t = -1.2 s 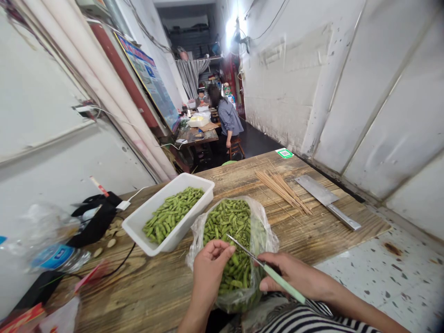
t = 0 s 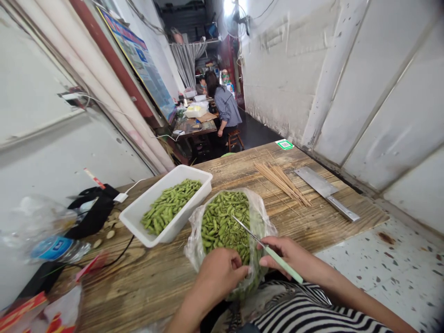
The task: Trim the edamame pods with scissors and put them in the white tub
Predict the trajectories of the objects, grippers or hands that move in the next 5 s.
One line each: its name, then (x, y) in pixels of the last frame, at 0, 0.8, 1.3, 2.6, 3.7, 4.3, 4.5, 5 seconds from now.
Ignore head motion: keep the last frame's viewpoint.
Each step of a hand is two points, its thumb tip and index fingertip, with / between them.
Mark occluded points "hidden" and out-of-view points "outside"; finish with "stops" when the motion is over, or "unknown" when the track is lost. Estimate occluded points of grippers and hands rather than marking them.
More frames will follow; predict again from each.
green edamame pod: hidden hidden hidden hidden (229, 237) (218, 233) (224, 235) (229, 234)
left hand: (248, 270)/(244, 275) (234, 241)/(233, 238) (229, 232)/(226, 230) (162, 209)/(156, 204) (234, 240)/(231, 240) (221, 231)/(221, 232) (226, 233)/(222, 232) (233, 238)/(227, 235)
right hand: (257, 262)/(259, 257) (260, 275)/(257, 263) (256, 270)/(260, 270) (260, 264)/(264, 260) (261, 271)/(256, 267) (258, 268)/(258, 263) (258, 274)/(256, 262) (257, 274)/(260, 269)

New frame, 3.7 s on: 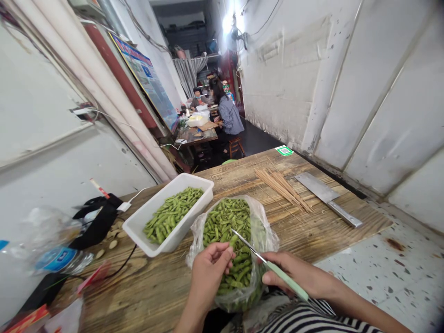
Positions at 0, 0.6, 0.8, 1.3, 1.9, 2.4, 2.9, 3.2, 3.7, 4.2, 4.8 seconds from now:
green edamame pod: (231, 245) (220, 241) (226, 243) (231, 242) hidden hidden hidden hidden hidden hidden hidden
left hand: (236, 248)/(233, 248) (223, 239)/(223, 239) (227, 241)/(224, 240) (235, 245)/(229, 243) (195, 231)/(195, 225) (238, 258)/(241, 255) (235, 245)/(232, 242) (239, 247)/(234, 245) (230, 238)/(224, 240) (235, 242)/(228, 250) (220, 250)/(223, 246)
right hand: (263, 279)/(259, 275) (260, 277)/(261, 272) (260, 282)/(258, 270) (259, 282)/(262, 278) (261, 270)/(265, 266) (261, 272)/(263, 267) (261, 284)/(260, 274) (259, 282)/(264, 279) (262, 279)/(260, 273) (257, 281)/(262, 280) (259, 270)/(261, 266)

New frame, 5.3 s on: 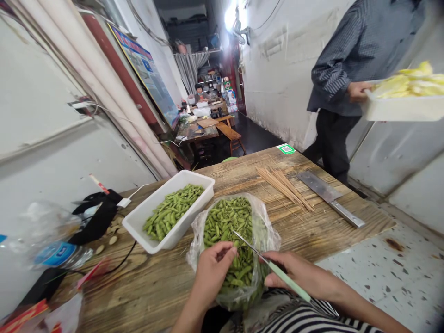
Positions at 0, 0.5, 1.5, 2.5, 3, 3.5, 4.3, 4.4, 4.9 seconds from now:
left hand: (237, 247)/(237, 248) (239, 245)/(239, 249) (235, 241)/(229, 247) (229, 263)/(231, 264) (238, 245)/(234, 251) (242, 244)/(238, 254) (237, 238)/(234, 245) (238, 238)/(235, 246) (182, 222)/(178, 220)

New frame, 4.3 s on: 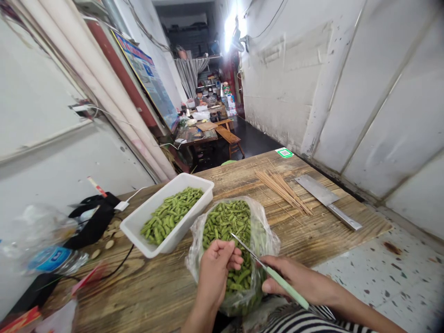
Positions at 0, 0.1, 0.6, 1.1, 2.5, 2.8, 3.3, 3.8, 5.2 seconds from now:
green edamame pod: hidden hidden hidden hidden (237, 264) (236, 245) (234, 247) (234, 247) hidden
left hand: (236, 241)/(233, 249) (238, 241)/(234, 249) (182, 225)/(177, 223) (237, 264)/(236, 267) (239, 252)/(239, 250) (234, 247)/(230, 245) (233, 249)/(229, 247) (227, 246)/(224, 245) (228, 248)/(232, 246)
right hand: (261, 287)/(260, 279) (261, 288)/(261, 280) (261, 280)/(265, 276) (261, 279)/(265, 275) (260, 287)/(268, 285) (265, 283)/(264, 280) (264, 285)/(263, 282) (260, 282)/(266, 284) (263, 292)/(259, 279)

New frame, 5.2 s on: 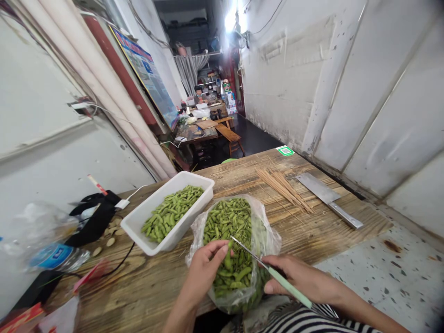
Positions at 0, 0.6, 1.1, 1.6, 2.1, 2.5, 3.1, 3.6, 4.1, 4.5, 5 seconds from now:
green edamame pod: (229, 253) (234, 259) (231, 243) hidden hidden hidden hidden hidden hidden hidden hidden
left hand: (228, 246)/(232, 245) (237, 249)/(235, 254) (228, 241)/(223, 246) (183, 225)/(177, 223) (225, 282)/(232, 284) (226, 252)/(230, 252) (236, 249)/(238, 253) (227, 242)/(223, 245) (226, 243)/(219, 248) (187, 223)/(178, 214) (231, 253)/(234, 253)
right hand: (264, 290)/(260, 278) (262, 288)/(268, 284) (264, 285)/(262, 281) (260, 280)/(262, 275) (259, 282)/(260, 277) (261, 283)/(261, 279) (259, 288)/(262, 286) (264, 285)/(260, 278) (257, 282)/(261, 282) (259, 279)/(262, 276) (261, 282)/(261, 276)

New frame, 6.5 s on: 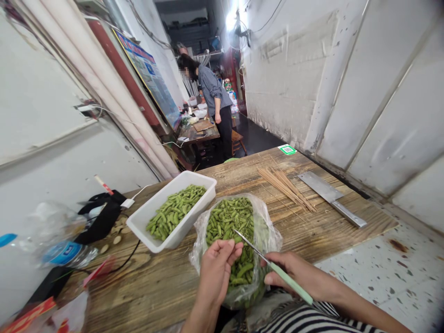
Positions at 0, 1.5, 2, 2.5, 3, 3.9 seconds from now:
green-handled scissors: (273, 265) (273, 267) (273, 264) (271, 266) (270, 266) (274, 245)
green edamame pod: hidden (237, 247) (226, 237) (234, 244) hidden hidden
left hand: (237, 240)/(233, 246) (237, 247)/(237, 255) (232, 239)/(232, 239) (240, 245)/(236, 261) (224, 241)/(222, 256) unknown
right hand: (263, 280)/(267, 278) (267, 288)/(264, 280) (263, 278)/(266, 276) (264, 285)/(261, 275) (261, 281)/(266, 280) (263, 251)/(266, 252)

